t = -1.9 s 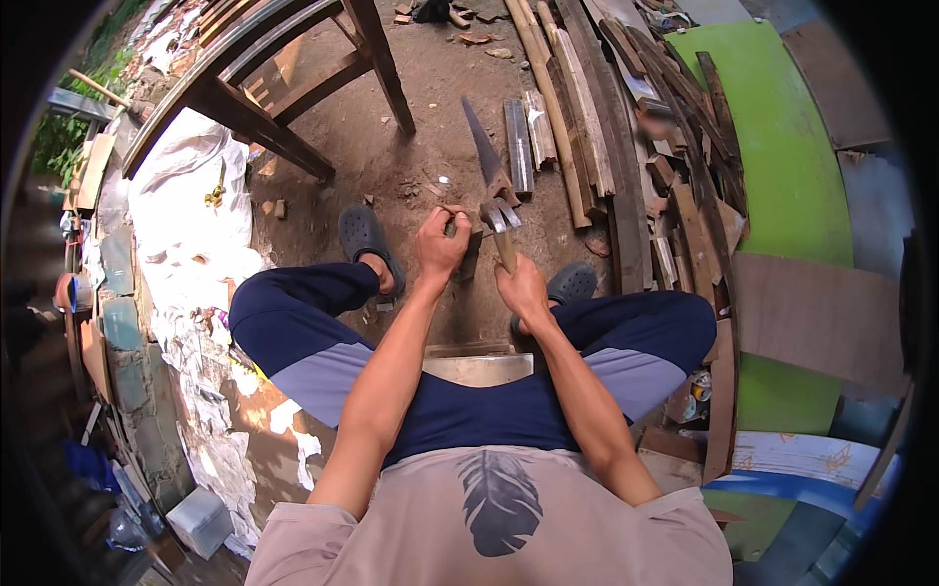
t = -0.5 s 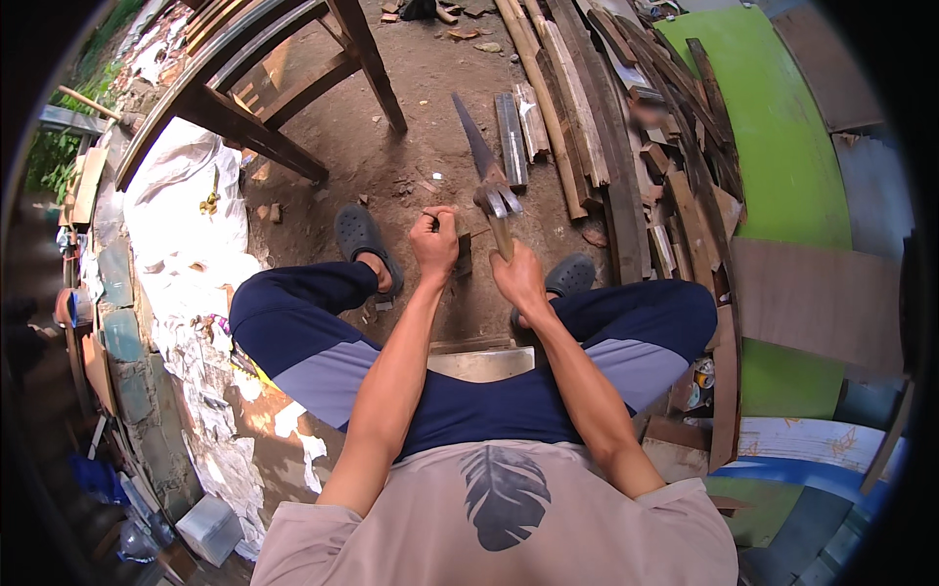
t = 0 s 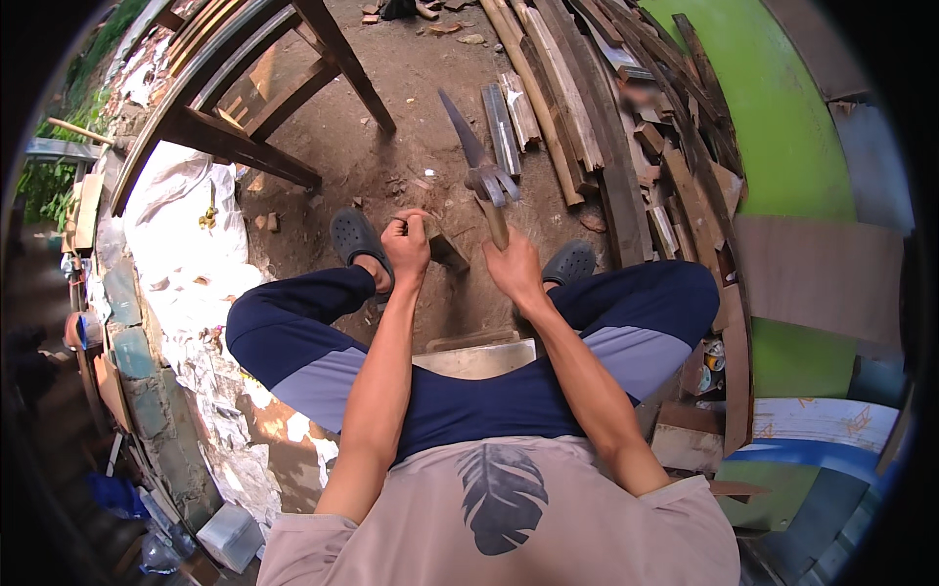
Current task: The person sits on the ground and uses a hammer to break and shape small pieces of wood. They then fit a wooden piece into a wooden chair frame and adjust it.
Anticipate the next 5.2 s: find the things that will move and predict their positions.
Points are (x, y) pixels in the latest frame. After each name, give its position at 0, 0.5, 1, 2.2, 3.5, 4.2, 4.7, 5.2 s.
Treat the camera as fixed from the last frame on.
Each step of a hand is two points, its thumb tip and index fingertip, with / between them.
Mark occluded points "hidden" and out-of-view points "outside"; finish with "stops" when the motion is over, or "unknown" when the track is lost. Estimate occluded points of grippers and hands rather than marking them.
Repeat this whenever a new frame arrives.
claw hammer with wooden handle: (493, 209) (483, 232) (497, 238) (470, 242) (579, 227) (563, 233) (597, 221) (567, 232)
narrow weathered wooden plank: (442, 248) (439, 248) (448, 246) (434, 274) (485, 237) (498, 234) (493, 253) (487, 250)
left hand: (414, 213)/(424, 217) (408, 217)/(419, 222) (413, 211)/(423, 216) (345, 197)/(367, 201) (463, 275)/(459, 246) (464, 256)/(467, 237) (464, 272)/(469, 255) (464, 263)/(474, 246)
right hand: (488, 244)/(494, 243) (479, 260)/(486, 260) (487, 259)/(494, 259) (454, 294)/(467, 262) (563, 244)/(569, 260) (569, 263)/(588, 262) (593, 252)/(615, 265) (568, 265)/(594, 265)

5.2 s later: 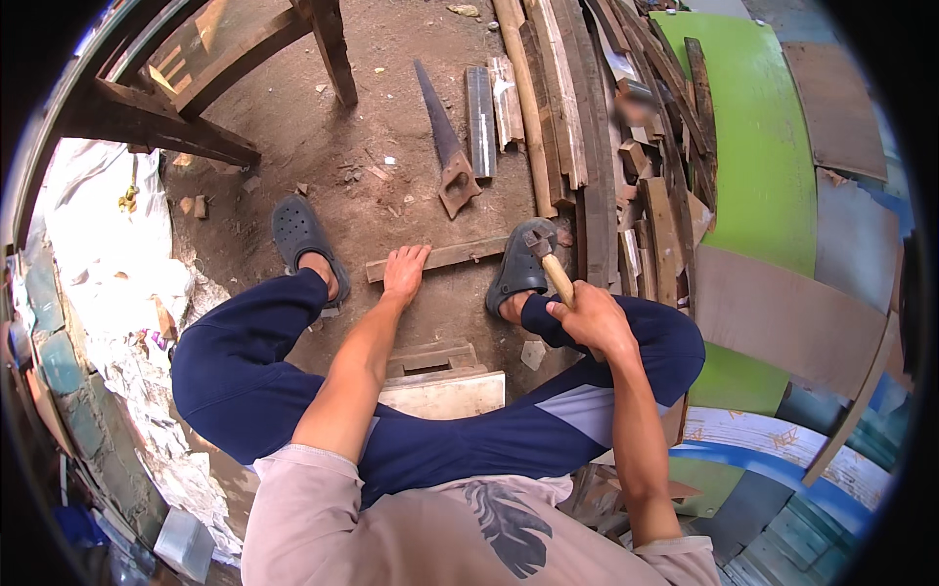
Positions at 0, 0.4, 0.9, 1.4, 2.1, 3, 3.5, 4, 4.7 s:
claw hammer with wooden handle: (553, 268) (540, 268) (547, 263) (539, 261) (584, 257) (619, 190) (621, 190) (615, 188) (599, 217)
small wooden block: (632, 157) (632, 157) (632, 157) (632, 157) (632, 157) (632, 157) (630, 158) (622, 135) (418, 259)
left hand: (416, 266)/(428, 248) (434, 260)/(423, 245) (486, 161)/(462, 141) (491, 150)/(464, 119) (506, 154)/(492, 133) (623, 152)/(610, 140) (625, 158)/(606, 147) (618, 138)/(601, 126) (417, 277)/(399, 269)
right hand: (553, 307)/(577, 306) (540, 310)/(561, 311) (545, 303)/(564, 306) (539, 300)/(559, 306) (581, 296)/(599, 305) (622, 207)/(613, 208) (618, 209)/(612, 208) stops

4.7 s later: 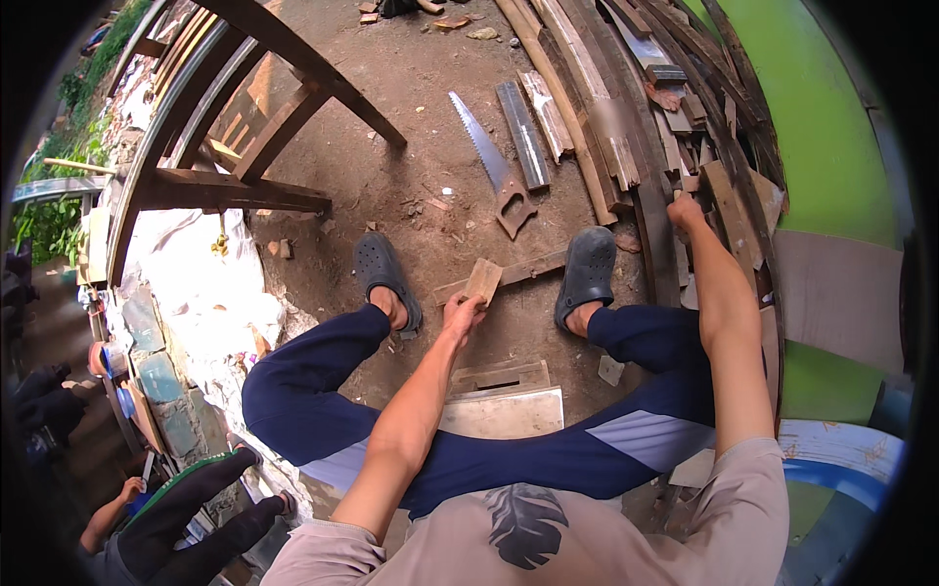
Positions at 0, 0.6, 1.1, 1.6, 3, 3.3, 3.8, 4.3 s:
claw hammer with wooden handle: (647, 215) (607, 267) (576, 281) (517, 296) (546, 310) (537, 314) (528, 318) (537, 323)
small wooden block: (483, 281) (513, 277) (516, 281) (517, 271) (519, 285) (519, 279) (513, 278) (511, 284)
left hand: (483, 298)/(469, 292) (523, 293)/(504, 289) (513, 278)/(495, 264) (481, 279)/(496, 283) (529, 262)/(503, 254) (513, 264)/(505, 258) (513, 261)/(507, 251) (526, 267)/(510, 255)
right hand: (674, 204)/(678, 202) (616, 299)/(618, 265) (577, 306)/(586, 279) (539, 322)/(537, 288) (555, 335)/(562, 336) (548, 340)/(557, 338) (539, 335)/(554, 324) (558, 344)/(562, 325)

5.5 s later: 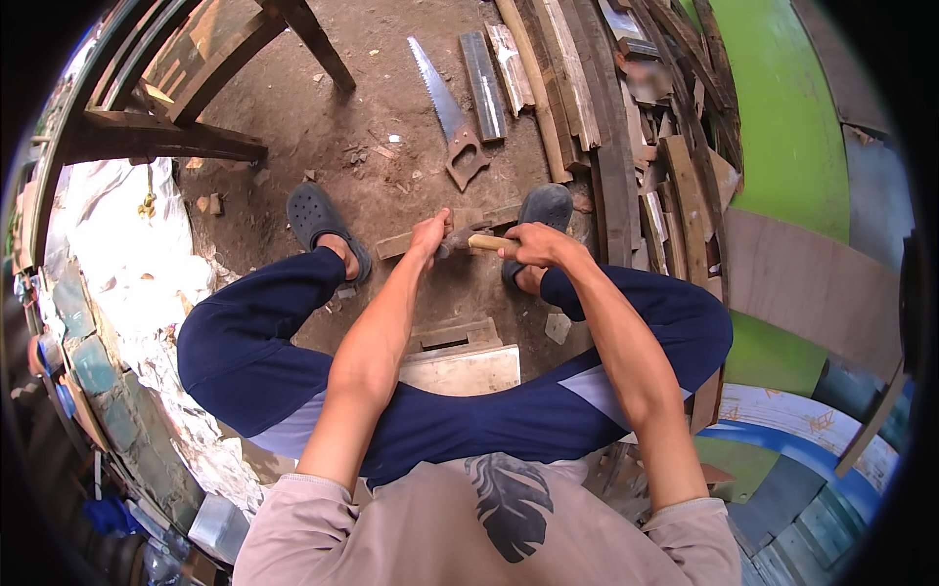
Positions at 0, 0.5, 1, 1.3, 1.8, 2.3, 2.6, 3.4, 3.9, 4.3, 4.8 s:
claw hammer with wooden handle: (483, 242) (476, 238) (481, 241) (473, 240) (462, 239) (427, 249) (433, 246) (469, 304) (490, 290) (482, 290) (491, 284)
narrow weathered wooden plank: (446, 233) (446, 233) (446, 232) (451, 230) (453, 227) (431, 232) (428, 234) (454, 243) (451, 213) stops
left hand: (447, 209)/(450, 221) (446, 212)/(446, 225) (449, 209)/(434, 213) (445, 212)/(438, 207) (443, 205)/(439, 194) (409, 216)/(401, 202) (392, 214)/(384, 215) (457, 220)/(459, 230) (411, 236)/(407, 227) (424, 148)/(418, 149) (452, 220)/(441, 196)
right hand: (501, 253)/(509, 243) (492, 248)/(504, 248) (489, 241)/(484, 240) (477, 245)/(475, 248) (458, 244)/(459, 249) (410, 266)/(425, 254) (428, 275)/(440, 245) (503, 330)/(483, 311) (508, 316)/(504, 304) (498, 311)/(494, 301) (499, 304)/(500, 300)

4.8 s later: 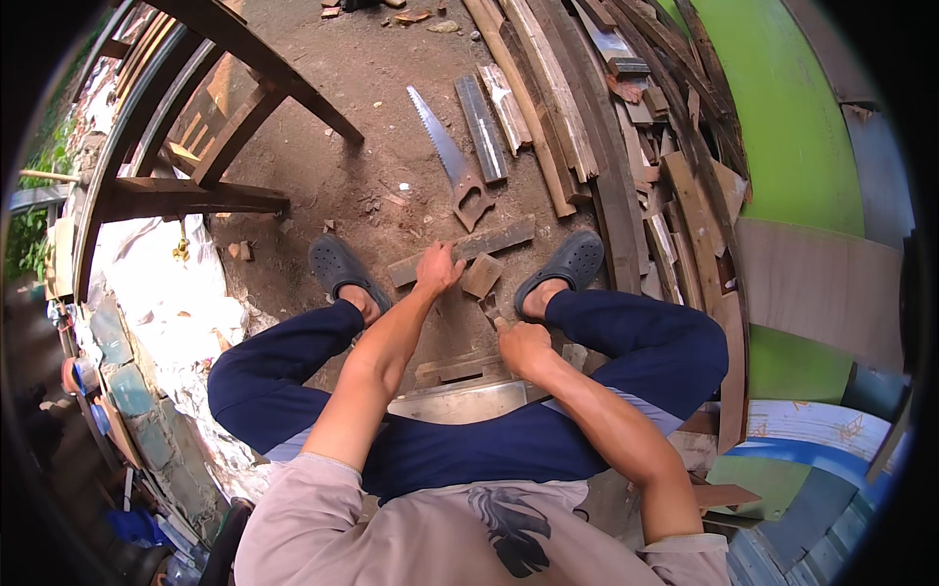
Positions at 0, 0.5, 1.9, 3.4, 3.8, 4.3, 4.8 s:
claw hammer with wooden handle: (499, 322) (501, 326) (543, 334) (530, 337) (525, 335) (521, 332) (517, 326)
narrow weathered wooden plank: (465, 249) (465, 249) (497, 296) (494, 291) (487, 288) (446, 282) (439, 274)
small wooden block: (481, 275) (492, 283) hidden hidden hidden (435, 280) (435, 280)
left hand: (463, 263)/(452, 240) (506, 275)/(498, 261) (506, 314)/(479, 293) (503, 312)/(481, 276) (495, 311)/(488, 264) (445, 299)/(447, 257) (431, 295)/(422, 270)
right hand: (507, 341)/(509, 337) (509, 352)/(511, 343) (557, 362)/(553, 338) (545, 359)/(540, 337) (541, 355)/(535, 333) (546, 359)/(529, 328) (528, 347)/(527, 333)

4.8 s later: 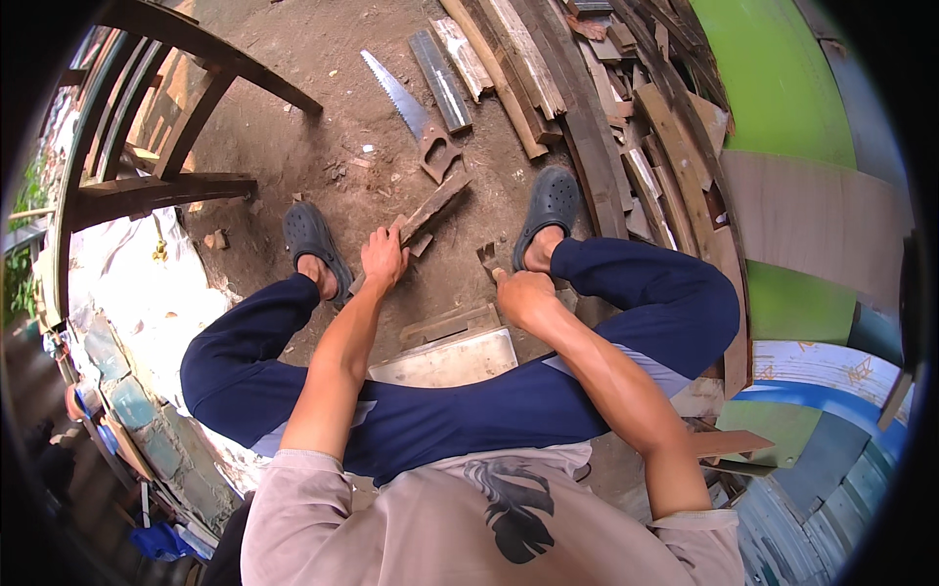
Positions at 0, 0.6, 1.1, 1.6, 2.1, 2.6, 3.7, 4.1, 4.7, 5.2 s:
claw hammer with wooden handle: (496, 271) (498, 267) (499, 211) (452, 150) (473, 136) (541, 204) (497, 211) (507, 229) (494, 230) (488, 228)
narrow weathered wooden plank: (411, 229) (395, 248) (398, 259) (402, 257) (402, 258) (403, 255) (406, 272) (373, 273) (373, 265) (392, 272)
small wooden block: (417, 242) (417, 242) (417, 242) (417, 242) (417, 242) (417, 242) (403, 228) (409, 242) stops
left hand: (406, 252)/(395, 228) (395, 268)/(384, 248) (431, 246)/(419, 219) (433, 251)/(424, 224) (430, 260)/(427, 230) (431, 247)/(418, 231) (415, 228)/(409, 242) (381, 230)/(373, 240) (393, 268)/(378, 229) (410, 238)/(366, 238)
right hand: (509, 292)/(507, 278) (523, 294)/(521, 261) (498, 241)/(512, 227) (455, 182)/(466, 159) (475, 171)/(488, 155) (540, 232)/(545, 223) (481, 233)/(494, 236) (497, 251)/(508, 254) (491, 256)/(505, 244) (489, 255)/(505, 239)

